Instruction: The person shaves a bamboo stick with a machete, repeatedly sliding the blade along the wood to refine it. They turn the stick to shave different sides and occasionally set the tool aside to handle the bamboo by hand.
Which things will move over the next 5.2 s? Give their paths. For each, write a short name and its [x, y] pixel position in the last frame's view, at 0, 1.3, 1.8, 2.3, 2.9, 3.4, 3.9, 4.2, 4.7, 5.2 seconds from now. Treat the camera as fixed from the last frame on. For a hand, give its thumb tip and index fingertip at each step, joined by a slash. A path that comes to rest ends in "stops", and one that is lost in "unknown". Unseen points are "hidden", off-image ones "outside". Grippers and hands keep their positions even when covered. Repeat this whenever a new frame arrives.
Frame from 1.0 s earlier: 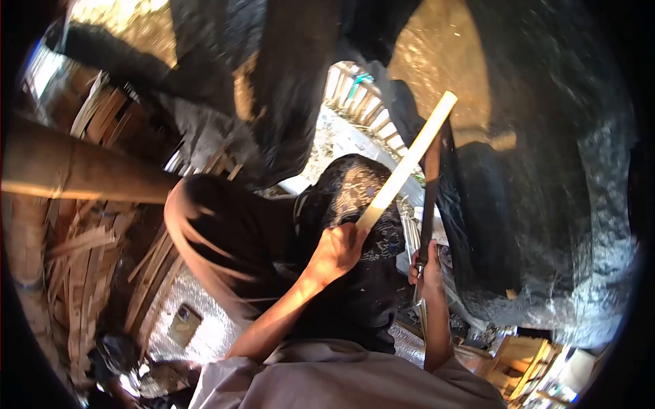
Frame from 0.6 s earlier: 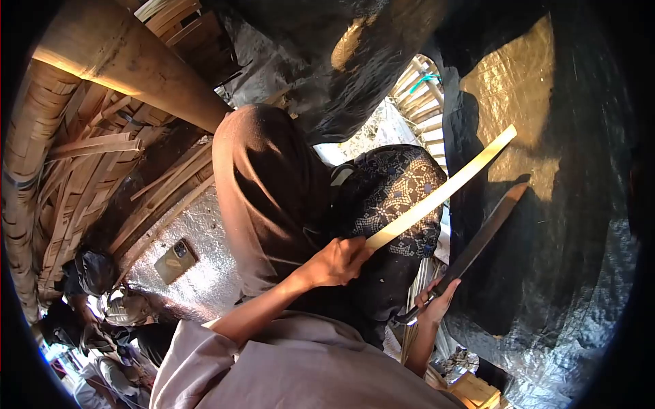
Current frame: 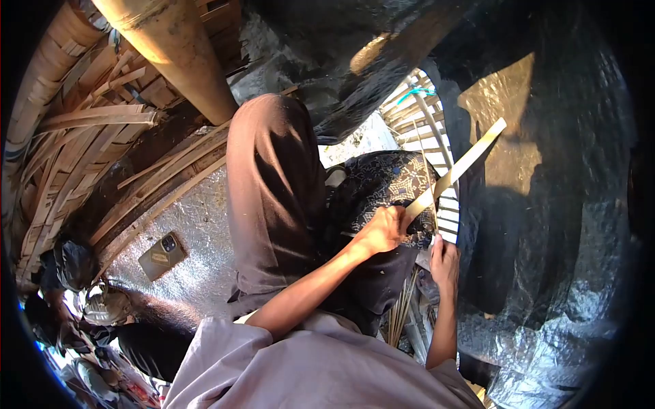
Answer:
flat bamboo stick: [440, 187] [444, 193] [450, 193] [456, 193] [455, 203] [455, 211] [439, 217] [410, 239] [417, 239] [415, 235]
machete: [432, 199] [413, 194] [400, 193] [443, 187] [402, 188] [427, 194] [412, 188] [419, 191] [416, 191] [403, 194]
left hand: [408, 220]/[400, 220] [404, 231]/[395, 232] unknown
right hand: [439, 236]/[435, 250] [432, 222]/[440, 220] [427, 225]/[438, 227] [453, 217]/[455, 225] [420, 234]/[429, 243] [437, 225]/[445, 233] [419, 237]/[425, 244] [417, 243]/[433, 238] [418, 247]/[427, 241] [411, 244]/[422, 236]

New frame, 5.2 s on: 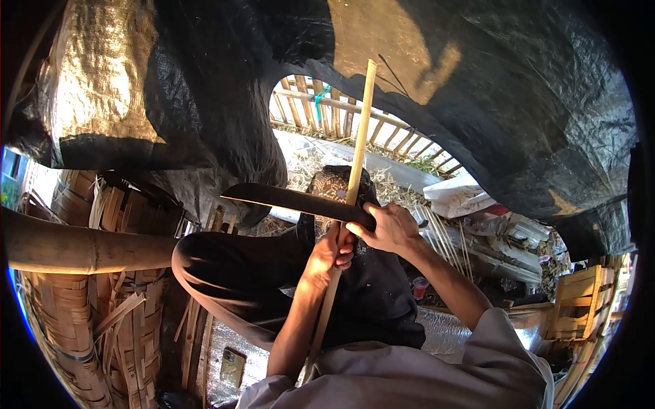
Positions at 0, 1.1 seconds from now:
flat bamboo stick: [346, 220] [341, 234]
left hand: [335, 219]/[346, 241] [348, 224]/[356, 236]
right hand: [353, 229]/[365, 211] [352, 214]/[373, 213]

